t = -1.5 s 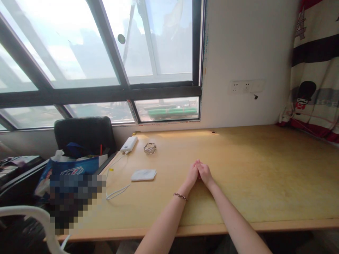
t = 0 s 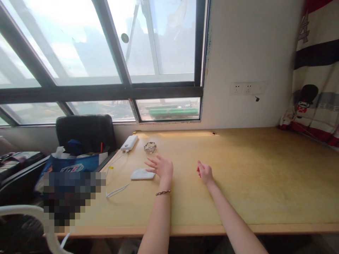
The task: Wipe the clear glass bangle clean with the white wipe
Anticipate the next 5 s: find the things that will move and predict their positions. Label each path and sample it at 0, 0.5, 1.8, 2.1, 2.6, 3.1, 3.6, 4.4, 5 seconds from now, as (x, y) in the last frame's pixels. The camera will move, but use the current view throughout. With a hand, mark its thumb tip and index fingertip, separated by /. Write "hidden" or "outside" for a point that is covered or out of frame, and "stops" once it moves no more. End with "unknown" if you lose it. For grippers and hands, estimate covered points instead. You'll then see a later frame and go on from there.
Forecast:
white wipe: (142, 174) (151, 168) (189, 157) (191, 157) (192, 158) (193, 162) (192, 162) (201, 159) (200, 161)
left hand: (167, 159)/(157, 155) (164, 163)/(160, 159) (196, 160)/(194, 160) (194, 160)/(194, 160) (194, 160)/(194, 159) (194, 160)/(195, 158) (195, 162)/(195, 160) (190, 158)/(191, 161) (156, 151)/(154, 146)
right hand: (199, 162)/(198, 172) (198, 163)/(197, 172) (196, 163)/(194, 160) (195, 163)/(193, 160) (194, 165)/(194, 161) (200, 162)/(199, 160) (194, 165)/(194, 157) (205, 159)/(205, 159) (205, 159)/(204, 158)

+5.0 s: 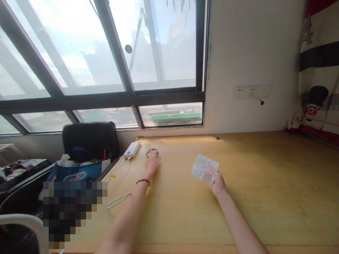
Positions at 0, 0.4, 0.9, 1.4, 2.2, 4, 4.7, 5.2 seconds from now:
white wipe: (204, 169) (203, 166) (201, 167) (197, 178) (198, 182) (196, 187) (196, 189) (199, 184)
clear glass bangle: (153, 154) (175, 157) (197, 169) (200, 175) (193, 177) (193, 180) (191, 180) (193, 187)
left hand: (159, 158)/(156, 153) (177, 166)/(179, 163) (197, 180)/(203, 176) (200, 184)/(197, 165) (186, 169)/(195, 172) (190, 172)/(198, 178) (194, 174)/(196, 173) (196, 177)/(198, 181)
right hand: (209, 166)/(208, 165) (219, 163)/(206, 160) (203, 171)/(202, 166) (201, 173)/(200, 174) (199, 175)/(199, 178) (197, 177)/(197, 180) (196, 179)/(196, 183) (197, 178)/(195, 177)

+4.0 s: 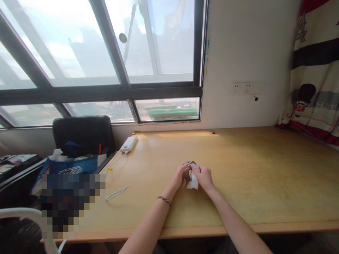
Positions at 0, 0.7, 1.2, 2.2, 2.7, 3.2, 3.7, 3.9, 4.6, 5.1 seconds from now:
white wipe: (193, 178) (192, 180) (196, 174) (199, 160) (201, 161) (200, 161) (204, 165) (207, 159) (200, 162) (195, 161)
clear glass bangle: (191, 170) (189, 171) (191, 176) (197, 170) (196, 166) (196, 166) (188, 161) (191, 164) (193, 165) (194, 163)
left hand: (188, 164)/(194, 170) (191, 166)/(193, 165) (193, 169)/(195, 172) (197, 173)/(195, 170) (199, 173)/(193, 165) (196, 170)/(192, 168) (184, 161)/(187, 162) (185, 162)/(188, 163) (190, 164)/(191, 166) (193, 167)/(191, 163)
right hand: (194, 168)/(194, 172) (193, 171)/(193, 174) (194, 170)/(192, 169) (204, 165)/(201, 161) (197, 164)/(194, 164) (201, 163)/(201, 166) (204, 159)/(202, 166) (207, 161)/(206, 155) (192, 168)/(189, 170) (196, 166)/(195, 171)

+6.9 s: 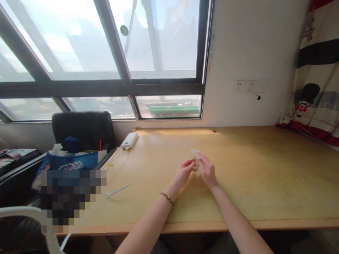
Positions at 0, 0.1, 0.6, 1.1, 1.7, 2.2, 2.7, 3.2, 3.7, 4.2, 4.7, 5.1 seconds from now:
white wipe: (196, 154) (201, 155) (200, 157) (197, 159) (191, 157) (195, 155) (191, 156) (189, 159) (189, 159) (198, 157) (198, 155) (191, 158)
clear glass bangle: (195, 164) (198, 163) (192, 159) (188, 155) (189, 156) (193, 163) (189, 160) (189, 164) (186, 161) (188, 162) (190, 162) (190, 166)
left hand: (194, 164)/(196, 160) (194, 164)/(196, 160) (185, 159)/(187, 159) (184, 158)/(184, 157) (184, 160)/(185, 156) (189, 161)/(191, 161) (183, 160)/(185, 159) (185, 160)/(190, 158) (180, 159)/(184, 159) (182, 159)/(185, 161) (184, 160)/(186, 161) (189, 162)/(190, 163)
right hand: (201, 161)/(197, 155) (205, 157)/(200, 156) (203, 159)/(198, 158) (200, 160)/(196, 154) (196, 166)/(192, 156) (199, 163)/(196, 154) (197, 166)/(191, 159) (194, 169)/(188, 161) (195, 168)/(189, 161) (199, 163)/(195, 159) (201, 163)/(196, 156) (197, 167)/(192, 159)

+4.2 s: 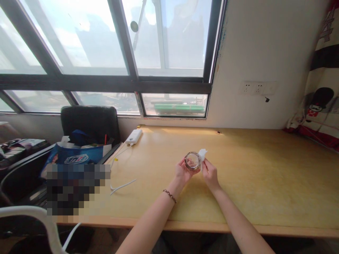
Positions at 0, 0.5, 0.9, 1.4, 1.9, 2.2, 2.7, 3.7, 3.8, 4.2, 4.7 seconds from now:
white wipe: (202, 157) (203, 155) (196, 158) (199, 155) (203, 153) (205, 153) (202, 156) (190, 154) (194, 155) (191, 157) (188, 160)
clear glass bangle: (192, 161) (194, 161) (194, 166) (196, 164) (194, 158) (194, 157) (195, 156) (189, 154) (190, 158) (188, 164) (183, 159)
left hand: (186, 158)/(190, 161) (188, 159)/(190, 160) (193, 161)/(194, 163) (194, 162)/(195, 164) (185, 156)/(189, 157) (190, 158)/(191, 157) (201, 167)/(200, 163) (188, 157)/(191, 154) (183, 155)/(189, 156) (184, 156)/(190, 157) (179, 155)/(183, 156)
right hand: (203, 162)/(199, 158) (205, 163)/(200, 156) (202, 167)/(197, 159) (204, 164)/(200, 155) (195, 167)/(198, 156) (202, 162)/(201, 154) (204, 161)/(198, 156) (196, 167)/(193, 156) (199, 164)/(196, 155) (198, 166)/(194, 157) (196, 169)/(190, 161)

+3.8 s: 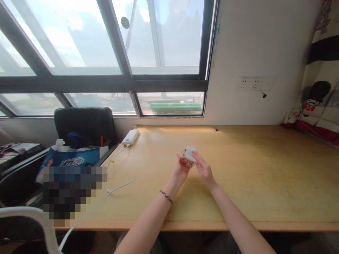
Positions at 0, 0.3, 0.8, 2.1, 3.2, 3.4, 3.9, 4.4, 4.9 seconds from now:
white wipe: (190, 154) (188, 157) (184, 160) (199, 156) (193, 163) (190, 167) (200, 160) (202, 159) (196, 159)
clear glass bangle: (187, 157) (186, 164) (180, 159) (192, 160) (188, 159) (185, 161) (192, 161) (191, 160) (190, 158)
left hand: (180, 154)/(186, 155) (181, 155)/(187, 157) (176, 154)/(180, 156) (197, 162)/(192, 151) (183, 154)/(191, 156) (180, 154)/(191, 158) (188, 156)/(194, 157) unknown
right hand: (196, 163)/(193, 154) (194, 165)/(190, 156) (192, 169)/(187, 160) (198, 164)/(199, 153) (193, 168)/(191, 168) (191, 171)/(188, 170) (200, 160)/(195, 162) (204, 157)/(199, 157) (196, 162)/(193, 161)

